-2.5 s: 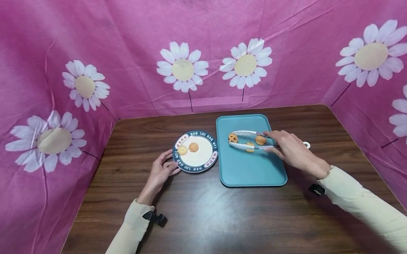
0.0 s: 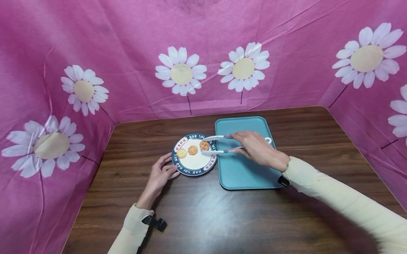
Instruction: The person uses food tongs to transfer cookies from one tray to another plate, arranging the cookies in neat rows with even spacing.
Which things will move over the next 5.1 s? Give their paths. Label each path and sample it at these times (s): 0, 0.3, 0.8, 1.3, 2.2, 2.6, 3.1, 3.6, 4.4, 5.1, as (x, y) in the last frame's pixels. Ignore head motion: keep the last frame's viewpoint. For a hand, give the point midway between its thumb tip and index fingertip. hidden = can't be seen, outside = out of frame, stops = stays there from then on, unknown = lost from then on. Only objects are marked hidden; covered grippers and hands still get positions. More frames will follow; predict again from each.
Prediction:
white-tipped metal food tongs: (226, 144) (226, 143) (225, 143) (235, 139) (255, 146) (261, 148) (267, 150) (272, 153) (277, 157) (277, 157)
right hand: (235, 145) (234, 144) (234, 143) (243, 138) (264, 147) (269, 148) (276, 151) (283, 154) (288, 159) (288, 160)

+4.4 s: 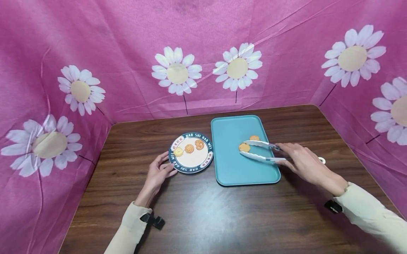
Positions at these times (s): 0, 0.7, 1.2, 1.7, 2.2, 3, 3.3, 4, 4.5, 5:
white-tipped metal food tongs: (270, 153) (270, 153) (267, 153) (258, 153) (248, 153) (234, 155) (231, 157) (224, 157) (218, 157) (215, 157)
round golden cookie: (244, 147) (244, 148) (241, 148) (232, 148) (222, 150) (209, 154) (206, 157) (200, 158) (194, 159) (192, 159)
right hand: (281, 154) (281, 155) (278, 154) (268, 154) (259, 154) (245, 156) (239, 158) (233, 158) (226, 157) (223, 157)

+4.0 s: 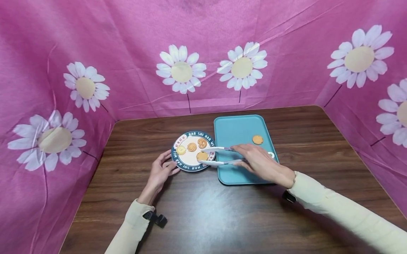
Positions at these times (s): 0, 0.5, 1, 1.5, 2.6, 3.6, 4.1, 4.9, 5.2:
white-tipped metal food tongs: (226, 156) (220, 156) (217, 156) (216, 156) (236, 149) (268, 148) (278, 147) stops
round golden cookie: (202, 157) (197, 158) stops
right hand: (236, 157) (229, 157) (226, 156) (224, 156) (245, 150) (279, 150) (288, 149) (289, 151) (288, 152)

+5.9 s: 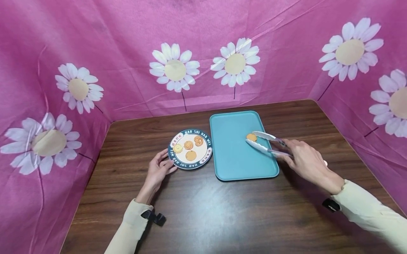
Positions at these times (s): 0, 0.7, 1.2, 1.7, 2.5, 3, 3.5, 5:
white-tipped metal food tongs: (275, 147) (275, 147) (269, 146) (261, 147) (245, 149) (238, 151) (233, 152) (223, 149)
round golden cookie: (251, 138) (250, 138) (244, 139) (236, 141) (220, 144) (213, 147) (209, 149) (203, 151)
right hand: (285, 149) (285, 148) (278, 147) (270, 148) (253, 151) (246, 152) (242, 153) (232, 151)

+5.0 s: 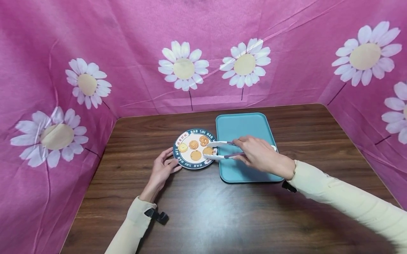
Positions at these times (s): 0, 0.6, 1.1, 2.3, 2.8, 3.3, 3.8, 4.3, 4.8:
white-tipped metal food tongs: (229, 150) (235, 149) (254, 144) (296, 142) (310, 144) (314, 145) stops
right hand: (238, 152) (244, 151) (262, 146) (307, 146) (319, 152) (325, 155) (324, 156) (323, 152) (319, 146)

